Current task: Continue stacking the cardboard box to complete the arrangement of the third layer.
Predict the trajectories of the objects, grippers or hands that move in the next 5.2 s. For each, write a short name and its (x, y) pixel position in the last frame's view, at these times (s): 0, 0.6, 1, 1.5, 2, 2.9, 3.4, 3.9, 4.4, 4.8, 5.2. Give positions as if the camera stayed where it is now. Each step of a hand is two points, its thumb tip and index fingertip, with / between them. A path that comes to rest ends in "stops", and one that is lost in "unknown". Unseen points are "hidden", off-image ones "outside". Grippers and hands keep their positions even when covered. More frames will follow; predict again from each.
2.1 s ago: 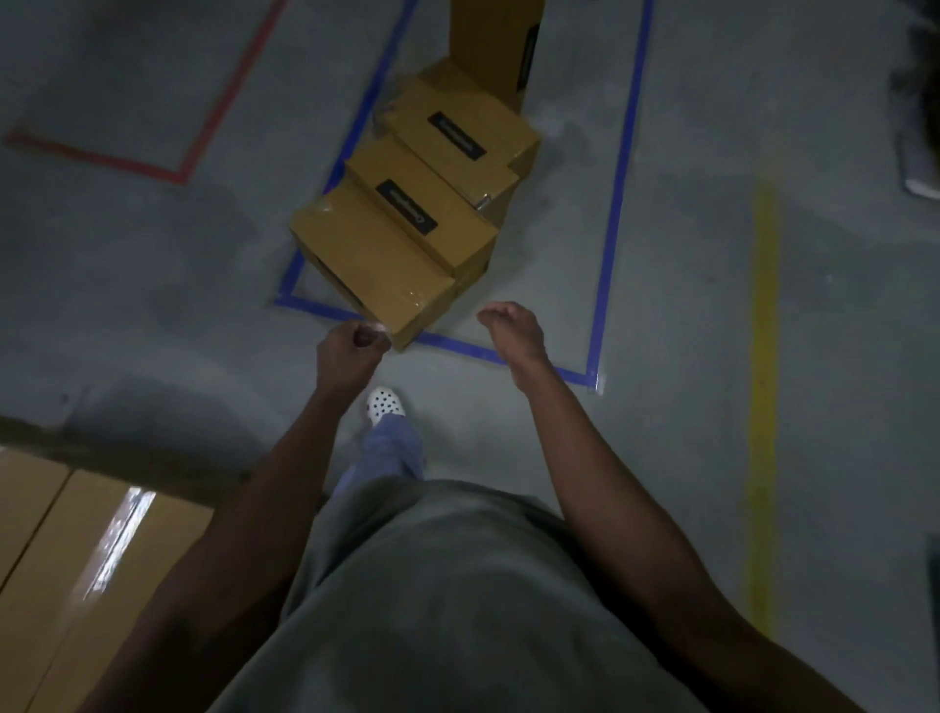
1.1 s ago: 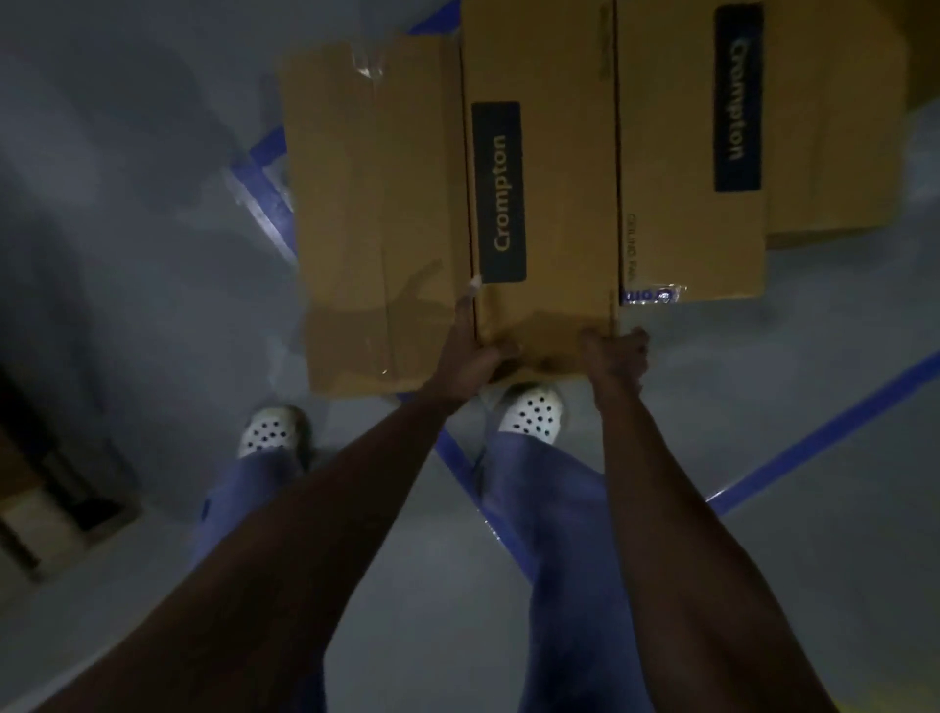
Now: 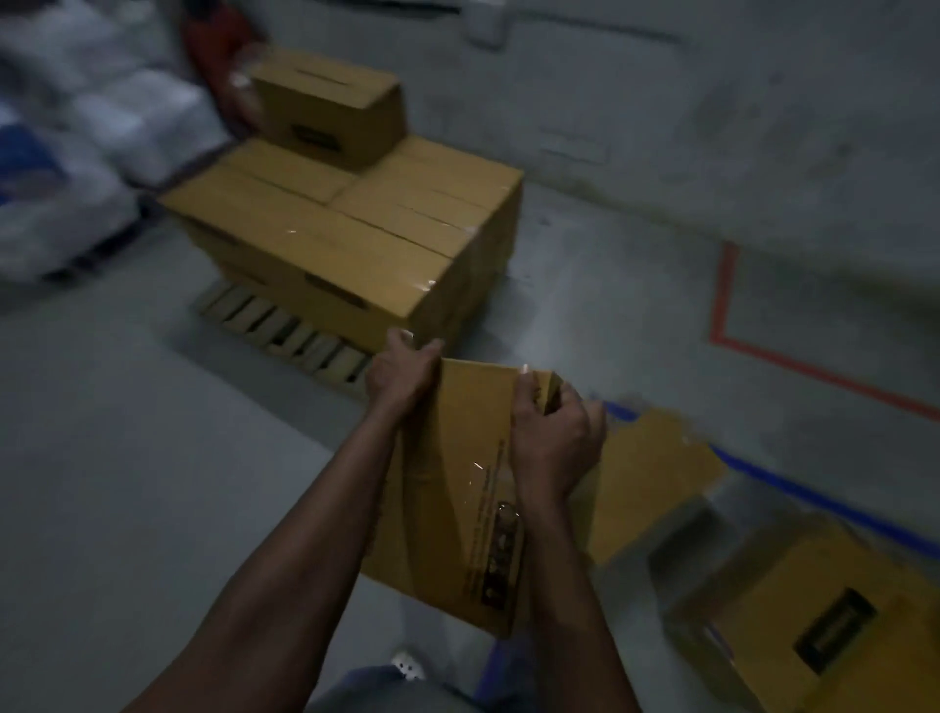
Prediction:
brown Crompton cardboard box: (470, 492) (172, 376) (89, 273) (17, 178) (59, 112) (140, 98) (179, 113) (211, 138) (215, 132) (220, 106) (248, 101)
left hand: (437, 334)/(410, 334) (59, 219)/outside (23, 125)/outside outside (53, 37)/(25, 10) (113, 91)/(110, 79) (149, 126)/(162, 110) (180, 123)/(180, 110) (184, 100)/(184, 86) (183, 87)/(175, 75) (203, 92)/(202, 83)
right hand: (530, 369)/(542, 396) (158, 281)/(265, 260) (116, 195)/(208, 206) (38, 142)/(120, 156) (100, 96)/(132, 115) unknown

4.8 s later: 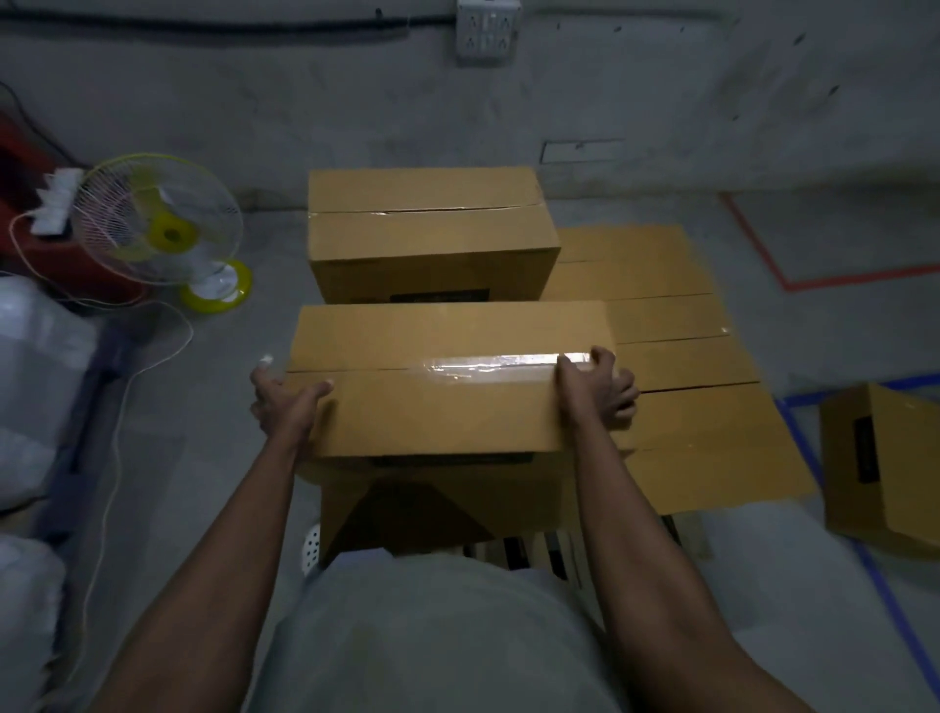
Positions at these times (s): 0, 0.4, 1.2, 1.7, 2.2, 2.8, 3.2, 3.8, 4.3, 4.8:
brown Crompton cardboard box: (452, 382) (444, 336) (445, 322) (443, 317) (446, 318) (436, 324) (435, 325) (435, 324) (442, 334) (442, 334)
left hand: (331, 382)/(270, 362) (344, 361)/(297, 339) (344, 380)/(311, 368) (345, 378)/(313, 363) (345, 383)/(317, 364) (394, 292)/(375, 256) (407, 275)/(383, 239) (409, 277)/(384, 241) (491, 377)/(473, 330) (570, 549)/(537, 484)
right hand: (563, 359)/(591, 352) (548, 329)/(566, 313) (504, 382)/(532, 352) (502, 374)/(528, 344) (506, 371)/(538, 346) (517, 263)/(538, 253) (519, 247)/(556, 237) (520, 258)/(556, 245) (588, 350)/(596, 333) (688, 518)/(690, 496)

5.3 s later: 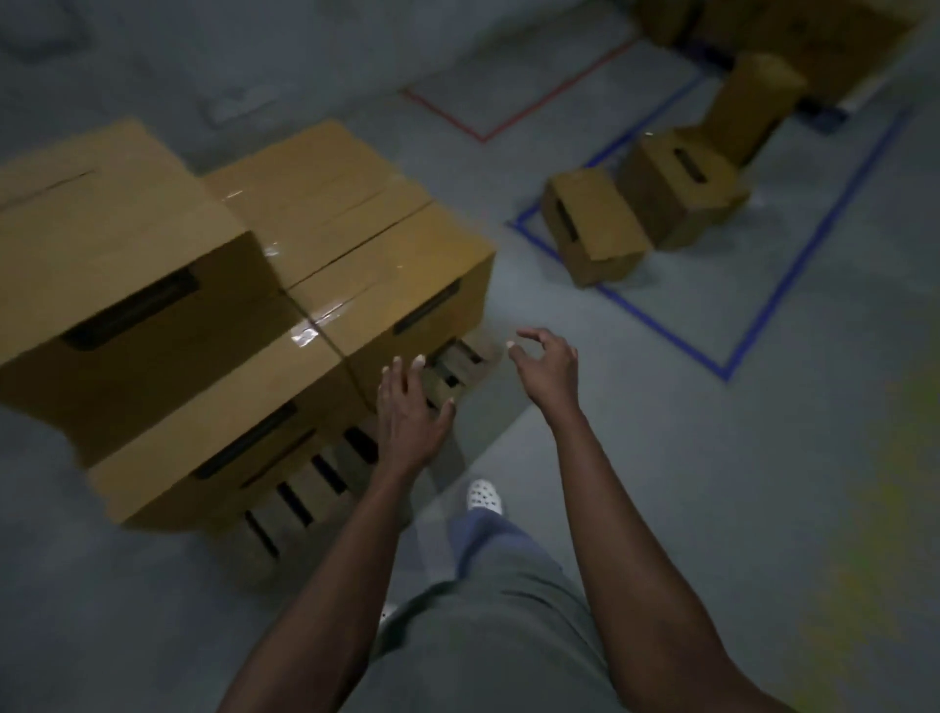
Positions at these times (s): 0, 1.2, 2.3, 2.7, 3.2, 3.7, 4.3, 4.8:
brown Crompton cardboard box: (593, 225) (593, 225) (585, 229) (611, 212) (565, 160) (529, 296) (386, 358) (275, 384)
left hand: (450, 399)/(417, 358) (716, 177)/(691, 159) (604, 206)/(591, 212) (629, 135)/(610, 158) (635, 53)/(613, 76) (593, 195)/(596, 225) (376, 294)/(372, 314) (176, 352)/(175, 369)
right hand: (510, 346)/(515, 334) (752, 161)/(749, 164) (619, 214)/(632, 214) (645, 152)/(648, 162) (655, 100)/(642, 112) (623, 214)/(592, 255) (463, 384)/(469, 396) (235, 445)/(250, 458)

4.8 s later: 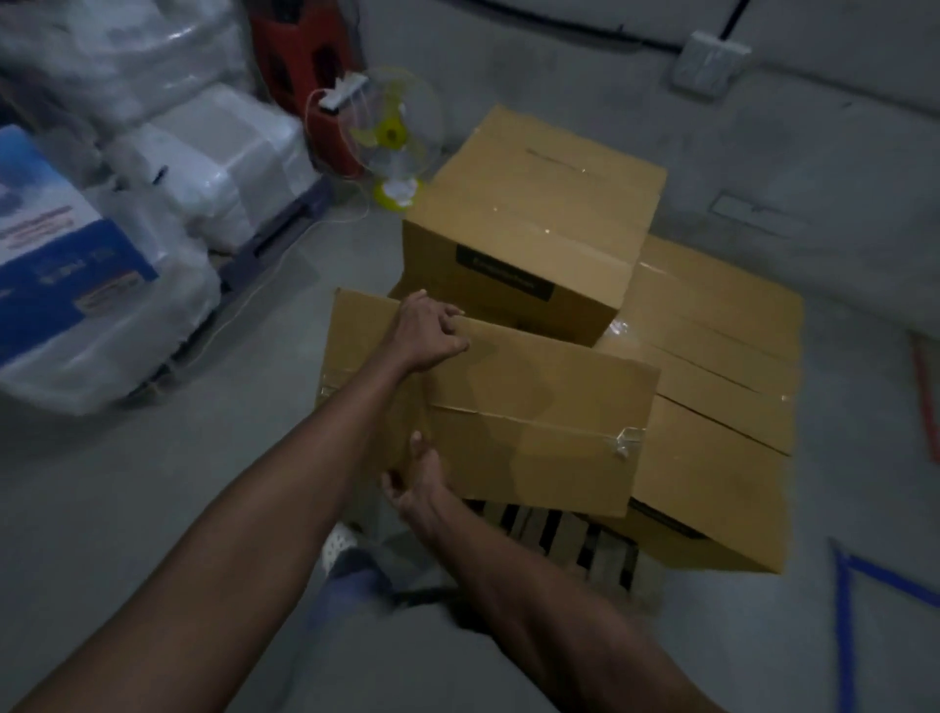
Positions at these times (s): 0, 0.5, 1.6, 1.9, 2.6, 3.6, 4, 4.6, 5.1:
brown Crompton cardboard box: (488, 412) (424, 306) (442, 301) (463, 299) stops
left hand: (464, 347)/(449, 355) (387, 354)/(385, 356) (370, 270)/(360, 277) (385, 265)/(384, 267) (389, 269)/(387, 271) (395, 250)/(396, 255) (389, 242)/(391, 258) (388, 256)/(387, 265) (390, 253)/(388, 263)
right hand: (405, 432)/(403, 445) (380, 325)/(371, 317) (526, 340)/(564, 333) (538, 349)/(575, 345) (541, 350)/(579, 345) (561, 331)/(587, 337) (555, 333)/(580, 338) (544, 337)/(574, 335) (549, 334)/(572, 336)

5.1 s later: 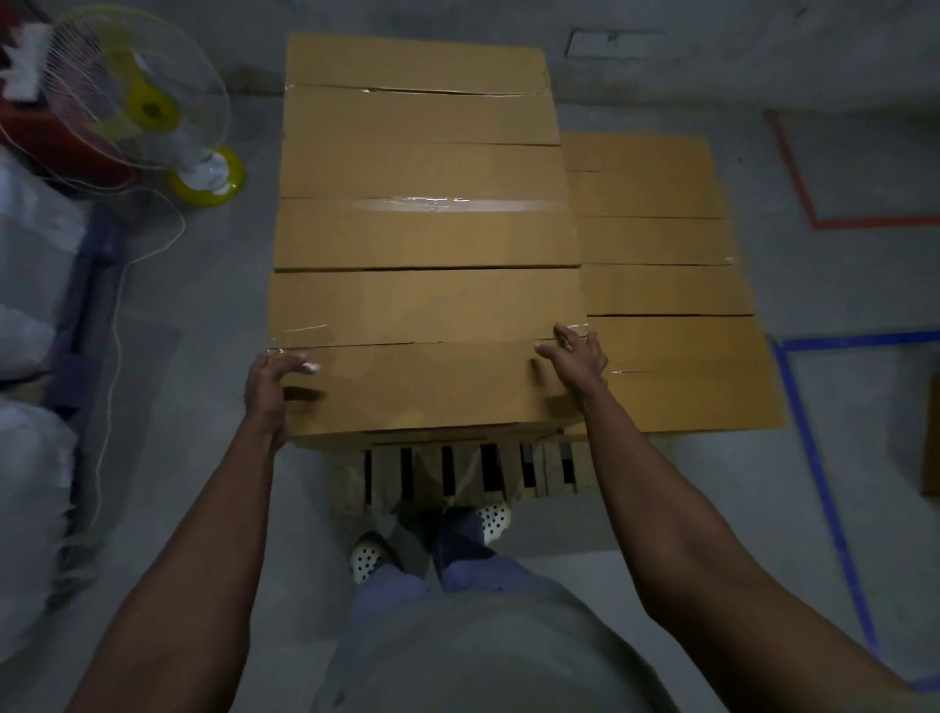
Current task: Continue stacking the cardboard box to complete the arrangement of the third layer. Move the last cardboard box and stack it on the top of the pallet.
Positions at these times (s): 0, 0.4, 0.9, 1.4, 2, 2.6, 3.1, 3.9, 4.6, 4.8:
brown Crompton cardboard box: (427, 350) (430, 349) (434, 350) (436, 353) (448, 360) stops
Crompton box with blue-lettered tape: (933, 438) (933, 438) (933, 438) (933, 438) (933, 438) (933, 438) (933, 438) (933, 438) (933, 438) outside
left hand: (304, 354)/(306, 361) (306, 353)/(307, 360) (340, 382)/(331, 374) (427, 472)/(427, 442) (624, 600)/(631, 547) outside outside outside outside outside
right hand: (537, 346)/(555, 328) (546, 339)/(557, 327) (521, 362)/(549, 336) (459, 466)/(480, 428) (715, 693)/(713, 689) outside outside outside outside outside

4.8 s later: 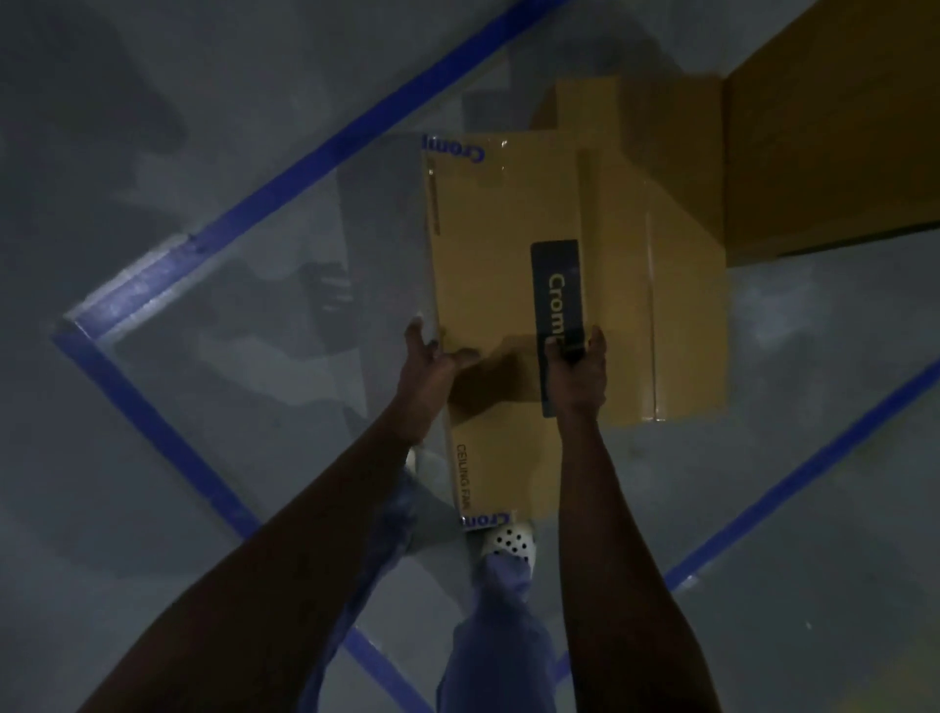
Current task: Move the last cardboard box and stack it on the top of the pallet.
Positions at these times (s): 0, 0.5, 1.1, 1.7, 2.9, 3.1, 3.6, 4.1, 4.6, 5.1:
Crompton box with blue-lettered tape: (507, 326) (437, 385) hidden hidden hidden hidden hidden hidden hidden hidden
left hand: (489, 353)/(426, 321) (337, 392)/(237, 384) unknown
right hand: (548, 339)/(596, 329) (483, 358)/(581, 296) unknown

